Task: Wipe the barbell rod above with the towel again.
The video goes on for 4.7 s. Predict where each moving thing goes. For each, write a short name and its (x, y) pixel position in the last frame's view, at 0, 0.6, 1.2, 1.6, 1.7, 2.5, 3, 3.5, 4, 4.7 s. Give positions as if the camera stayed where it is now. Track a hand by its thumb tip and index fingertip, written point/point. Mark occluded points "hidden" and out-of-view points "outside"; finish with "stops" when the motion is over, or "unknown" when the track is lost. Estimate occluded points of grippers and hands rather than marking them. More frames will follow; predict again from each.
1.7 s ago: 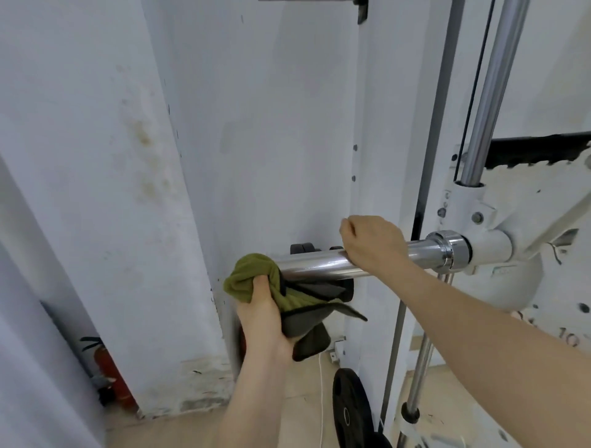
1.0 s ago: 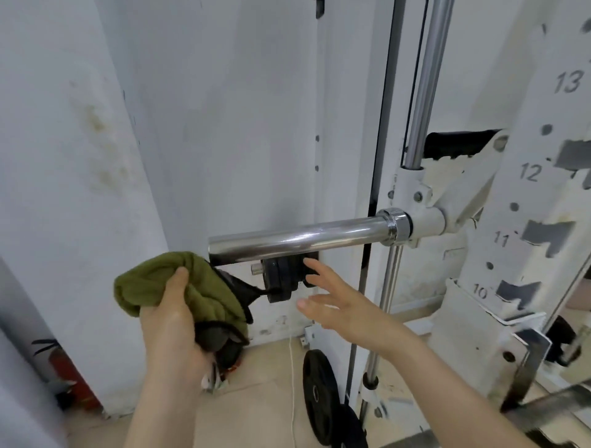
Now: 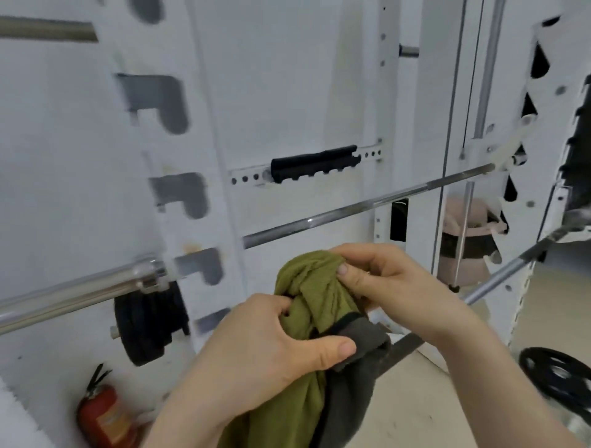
green and gray towel: (314, 328) (399, 253) (401, 233) (369, 209) (365, 202) (367, 248) (365, 245) (361, 236) (349, 248) (334, 270)
left hand: (362, 345)/(329, 330) (324, 192)/(325, 197) (391, 233)/(391, 239) (358, 172)/(372, 174) (352, 159)/(361, 161) (363, 216)/(357, 211) (361, 221)/(354, 220) (367, 223)/(361, 222) (338, 217)/(332, 219) (308, 224)/(306, 226)
right hand: (328, 262)/(307, 264) (447, 262)/(426, 256) (377, 204)/(368, 207) (379, 186)/(381, 202) (379, 187)/(374, 189) (367, 207)/(376, 206) (367, 207)/(375, 206) (362, 208)/(373, 205) (362, 210)/(367, 207) (353, 220)/(359, 210)

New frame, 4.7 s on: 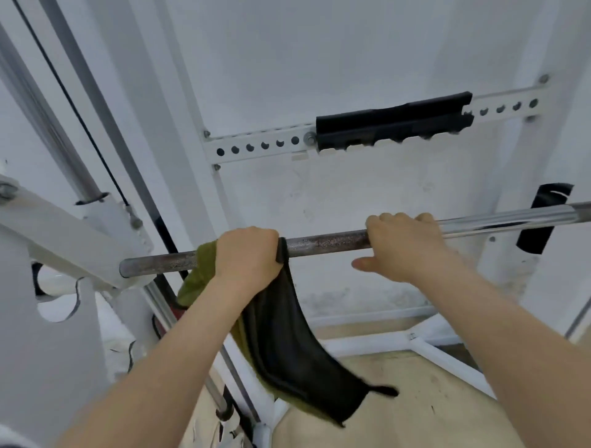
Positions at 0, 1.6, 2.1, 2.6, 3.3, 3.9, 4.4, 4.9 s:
green and gray towel: (282, 337) hidden hidden hidden (219, 319) (241, 309) (224, 310) (232, 309)

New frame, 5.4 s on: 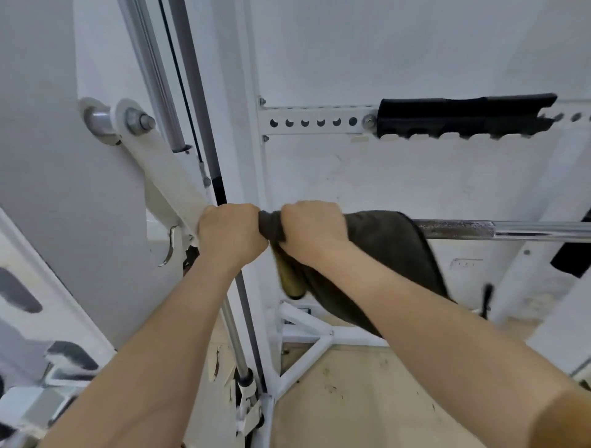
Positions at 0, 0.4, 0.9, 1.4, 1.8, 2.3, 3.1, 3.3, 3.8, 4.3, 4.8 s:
green and gray towel: (374, 254) (405, 286) (440, 309) (492, 253) (459, 311) (380, 301) outside outside outside outside outside
left hand: (252, 231)/(254, 233) (271, 236)/(273, 224) (445, 232)/(464, 189) (392, 248)/(397, 207) (497, 263)/(461, 225) (373, 240)/(369, 235) outside outside outside outside outside
right hand: (291, 225)/(298, 230) (408, 232)/(428, 227) (439, 225)/(430, 227) (408, 231)/(405, 234) (505, 253)/(508, 235) (493, 247)/(500, 235) outside outside outside outside outside

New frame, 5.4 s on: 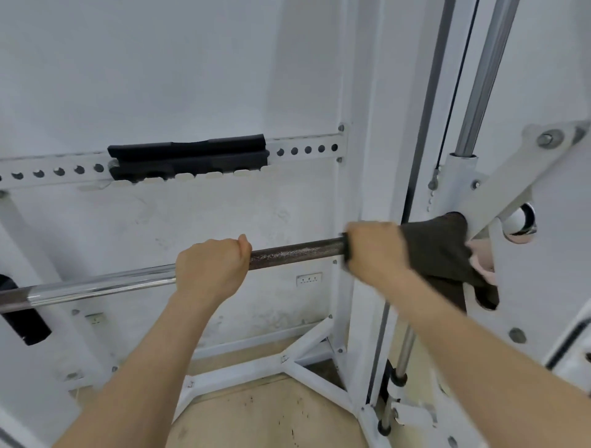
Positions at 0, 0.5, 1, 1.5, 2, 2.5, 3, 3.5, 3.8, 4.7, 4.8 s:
green and gray towel: (434, 254) (432, 301) (441, 264) (371, 284) (282, 312) (370, 301) (301, 328) (402, 267) (398, 298) (421, 239) (410, 242)
left hand: (233, 244)/(235, 248) (401, 251)/(403, 226) (437, 230)/(438, 223) (329, 245)/(326, 240) (266, 272)/(251, 266) (353, 264)/(355, 243) (220, 249)/(213, 266) (246, 232)/(233, 260) (371, 258)/(375, 225) (437, 265)/(435, 266) (419, 284)/(412, 291)
right hand: (354, 249)/(353, 243) (437, 264)/(447, 230) (447, 263)/(442, 256) (391, 259)/(384, 261) (341, 269)/(345, 275) (345, 250)/(343, 214) (236, 238)/(266, 260) (310, 236)/(306, 240) (413, 211)/(421, 236) (455, 213)/(427, 221) (436, 220)/(413, 232)

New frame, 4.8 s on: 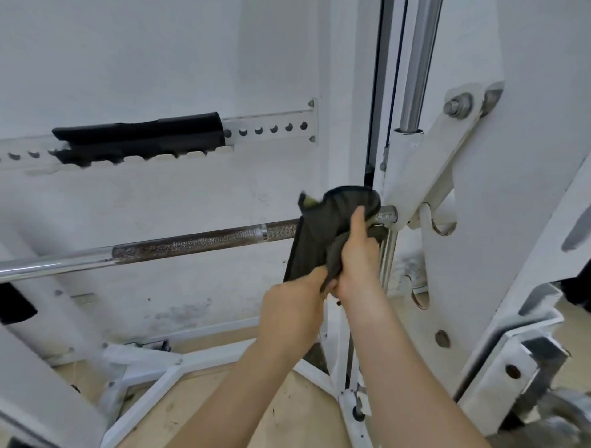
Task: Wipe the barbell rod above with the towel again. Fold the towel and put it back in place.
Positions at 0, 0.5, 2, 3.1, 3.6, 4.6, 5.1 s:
green and gray towel: (328, 231) (254, 254) (334, 228) (136, 281) hidden hidden hidden
left hand: (328, 278)/(323, 285) (160, 313)/(172, 303) (286, 263)/(287, 224) (101, 275)/(73, 247) unknown
right hand: (357, 206)/(341, 219) (272, 217)/(260, 220) (340, 187)/(348, 175) (64, 199)/(58, 214) unknown

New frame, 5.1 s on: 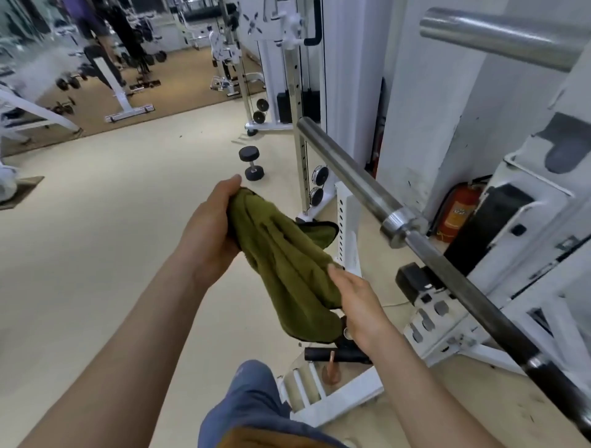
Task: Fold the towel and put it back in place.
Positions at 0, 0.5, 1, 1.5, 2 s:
green and gray towel: (286, 263) (257, 198) (262, 115) (325, 85) (340, 151)
left hand: (244, 175)/(255, 195) (243, 144)/(250, 161) (243, 87)/(245, 94) (302, 66)/(301, 75) (325, 137)/(322, 141)
right hand: (329, 262)/(315, 270) (303, 204)/(299, 203) (277, 81)/(271, 82) (372, 66)/(365, 61) (366, 160)/(364, 159)

